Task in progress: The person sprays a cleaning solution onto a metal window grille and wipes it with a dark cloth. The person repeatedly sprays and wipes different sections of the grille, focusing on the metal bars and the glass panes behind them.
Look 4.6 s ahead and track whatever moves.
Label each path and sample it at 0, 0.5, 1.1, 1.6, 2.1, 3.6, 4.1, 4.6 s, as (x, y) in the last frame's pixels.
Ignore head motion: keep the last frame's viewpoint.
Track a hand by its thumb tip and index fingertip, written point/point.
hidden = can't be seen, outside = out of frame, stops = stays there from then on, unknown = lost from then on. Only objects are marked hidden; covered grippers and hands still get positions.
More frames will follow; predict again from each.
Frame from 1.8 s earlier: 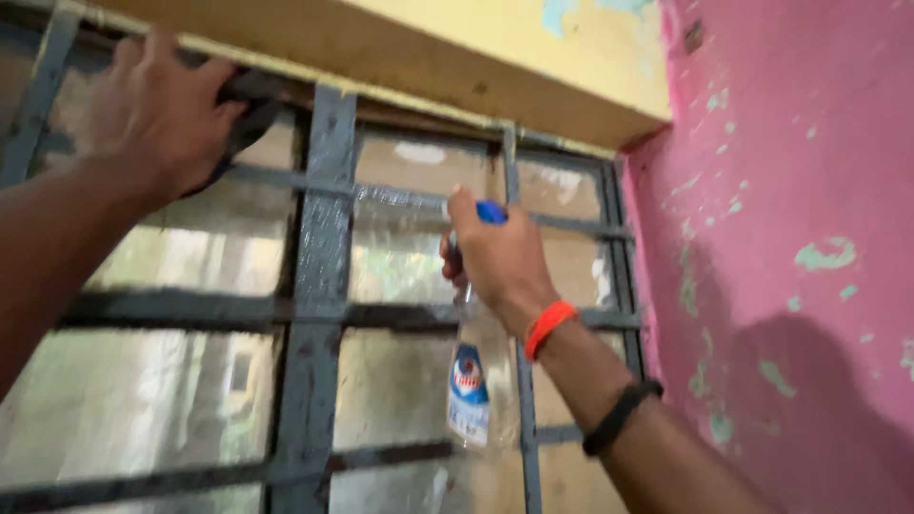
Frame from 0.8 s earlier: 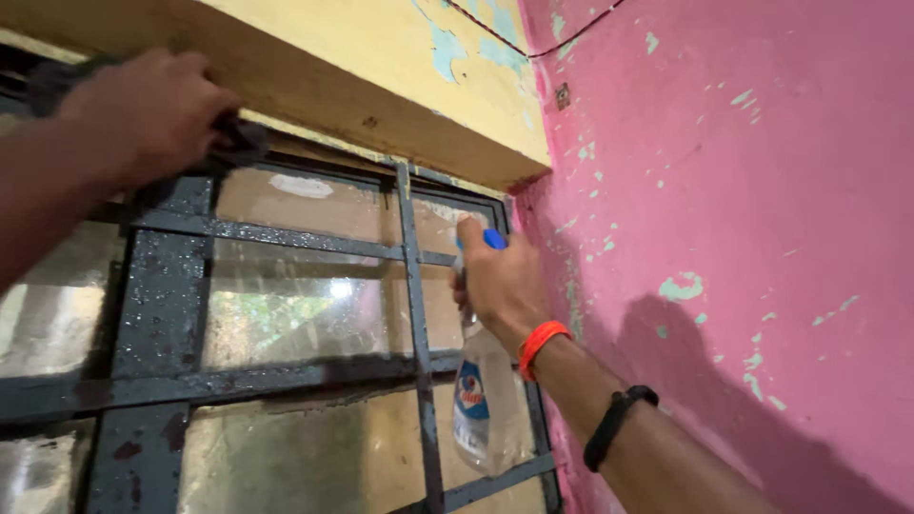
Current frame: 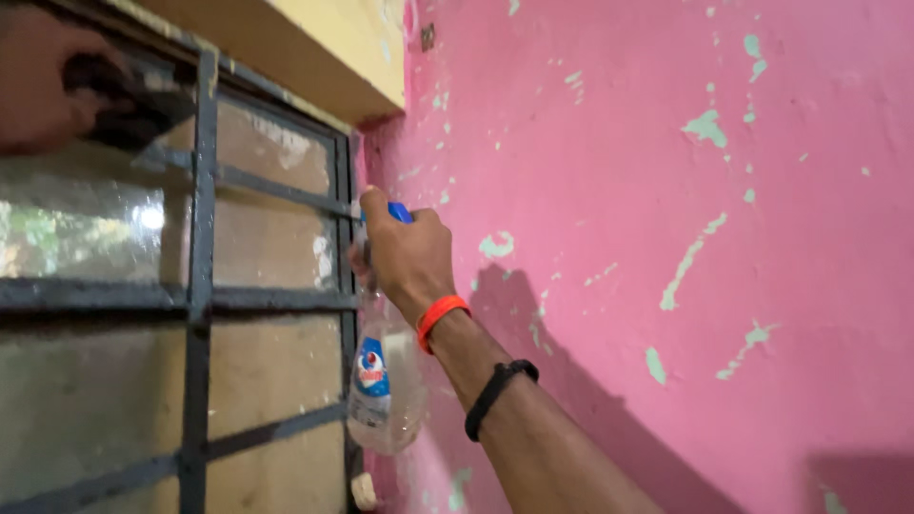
clear spray bottle with blue nozzle: (383, 343) (397, 435) outside outside outside hidden hidden hidden
dark cloth: (114, 103) (182, 260) (164, 278) (139, 497) outside hidden hidden hidden
left hand: (100, 96)/(120, 80) (188, 283)/(212, 233) (190, 307)/(218, 272) outside/(181, 480) outside unknown
right hand: (366, 189)/(361, 247) (391, 283)/(390, 322) (397, 399)/(396, 432) (381, 445)/(375, 476) outside unknown

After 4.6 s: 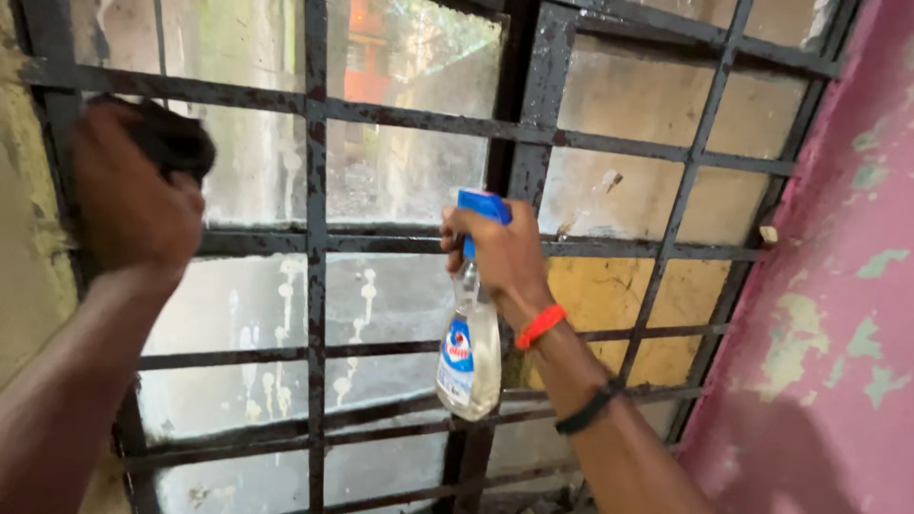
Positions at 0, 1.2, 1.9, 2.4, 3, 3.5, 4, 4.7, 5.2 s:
clear spray bottle with blue nozzle: (471, 321) (510, 331) (563, 340) (574, 365) (601, 295) (549, 219) (571, 211) (574, 230) (480, 219)
dark cloth: (160, 140) (305, 135) (458, 189) (452, 196) (414, 220) (464, 76) (490, 73) (423, 55) outside
left hand: (177, 173)/(132, 120) (295, 173)/(290, 109) (459, 203)/(491, 181) (438, 211)/(491, 179) (378, 221)/(432, 198) (451, 73)/(481, 61) (478, 65)/(513, 56) (393, 68)/(433, 32) (194, 16)/outside
right hand: (450, 211)/(449, 227) (503, 210)/(493, 257) (575, 217)/(551, 251) (591, 250)/(565, 276) (598, 179)/(582, 232) (584, 70)/(567, 120) (591, 87)/(564, 144) (602, 98)/(567, 152) (505, 79)/(487, 121)

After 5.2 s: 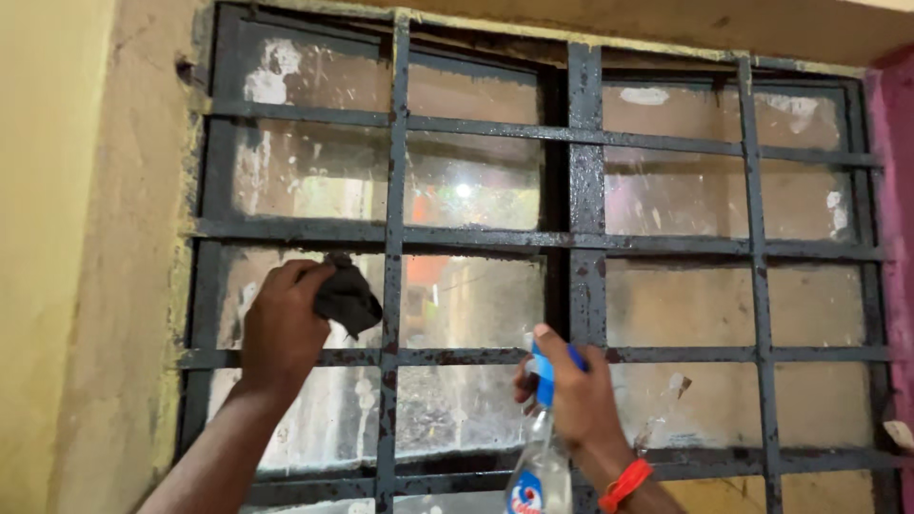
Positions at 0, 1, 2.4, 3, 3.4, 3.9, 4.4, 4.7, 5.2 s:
clear spray bottle with blue nozzle: (541, 454) outside outside outside outside outside outside outside outside
dark cloth: (340, 296) (269, 329) (349, 470) (350, 472) (346, 476) (339, 470) outside outside outside
left hand: (315, 312)/(334, 267) (255, 342)/(259, 309) (331, 508)/(342, 445) (338, 513)/(342, 444) outside/(337, 450) outside/(328, 442) outside outside outside
right hand: (542, 329)/(533, 359) (517, 351)/(497, 386) outside outside outside outside outside outside outside

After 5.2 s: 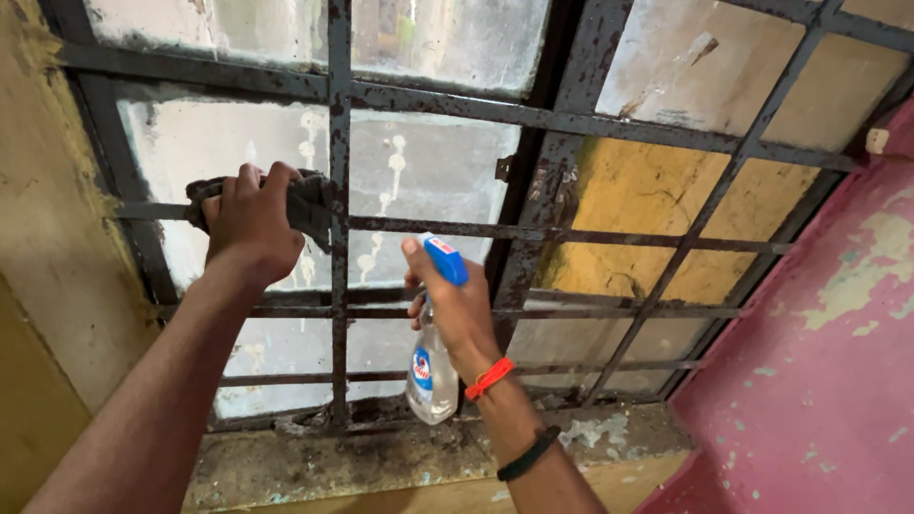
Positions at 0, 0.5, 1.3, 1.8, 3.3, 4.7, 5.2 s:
clear spray bottle with blue nozzle: (433, 343) (440, 368) (446, 283) (441, 285) (439, 279) (463, 162) (524, 196)
dark cloth: (293, 204) (291, 202) (235, 145) (272, 192) (274, 76) outside outside
left hand: (295, 237)/(295, 181) (292, 227)/(294, 177) (224, 166)/(208, 111) (258, 210)/(263, 173) (247, 116)/(231, 17) outside outside
right hand: (409, 244)/(409, 277) (409, 265)/(411, 297) (419, 205)/(422, 179) (419, 201)/(406, 221) (420, 197)/(422, 215) outside/(448, 22) (522, 17)/(508, 102)

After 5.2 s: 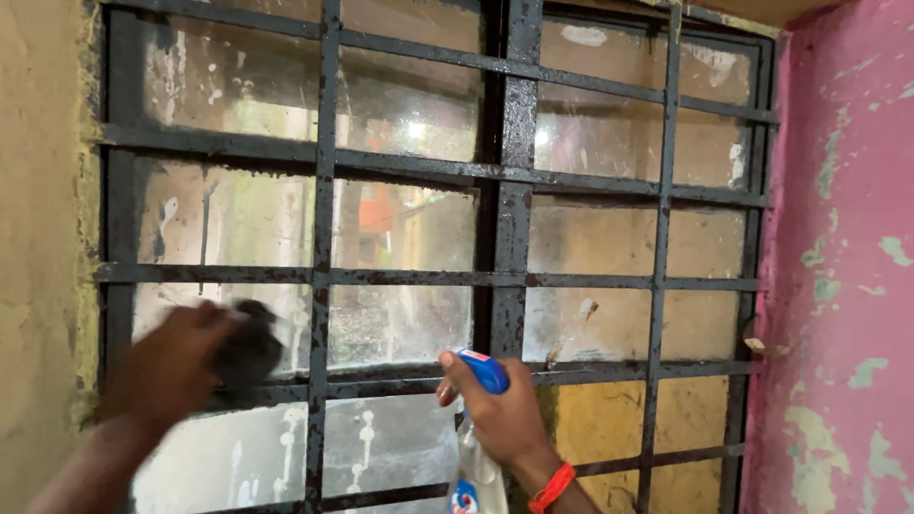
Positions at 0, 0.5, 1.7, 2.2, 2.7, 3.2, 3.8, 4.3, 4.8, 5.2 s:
clear spray bottle with blue nozzle: (476, 468) (483, 473) (510, 412) (487, 402) (496, 386) (530, 468) (579, 506) outside outside outside
dark cloth: (240, 347) (248, 341) (307, 257) (306, 223) (222, 207) (248, 299) (425, 391) (435, 384) (471, 485) (464, 472)
left hand: (204, 377)/(238, 319) (234, 369)/(221, 308) (281, 292)/(283, 226) (280, 229)/(299, 192) (192, 225)/(204, 180) (220, 324)/(235, 274) (412, 412)/(417, 367) (431, 400)/(428, 365) (455, 492)/(464, 458) (457, 478)/(459, 457)
right hand: (446, 357)/(450, 402) (456, 367)/(456, 411) (506, 314)/(480, 345) (485, 308)/(459, 346) (486, 273)/(471, 313) (533, 344)/(509, 388) (580, 411)/(558, 448) (600, 466)/(582, 511) (586, 494)/outside outside

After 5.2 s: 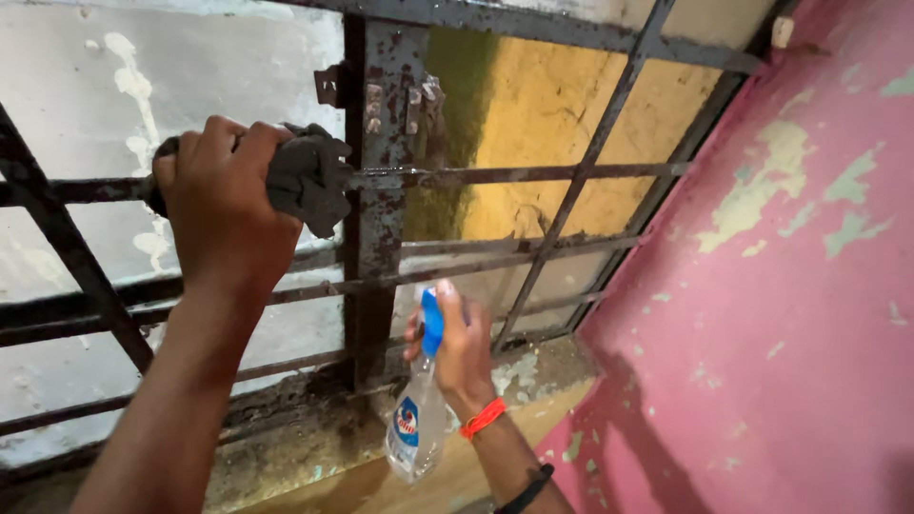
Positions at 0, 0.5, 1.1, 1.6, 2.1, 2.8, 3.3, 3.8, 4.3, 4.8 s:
clear spray bottle with blue nozzle: (418, 397) (443, 401) (430, 361) (445, 293) (467, 271) outside outside outside outside outside
dark cloth: (296, 177) (282, 176) (282, 174) (275, 181) (267, 182) hidden hidden hidden hidden outside
left hand: (284, 183)/(286, 154) (281, 169)/(274, 151) (276, 186)/(277, 141) (271, 203)/(269, 144) (258, 199)/(257, 146) unknown
right hand: (449, 282)/(419, 312) (470, 290)/(442, 306) (444, 266)/(418, 285) (421, 283)/(432, 252) (475, 165)/(470, 166) unknown

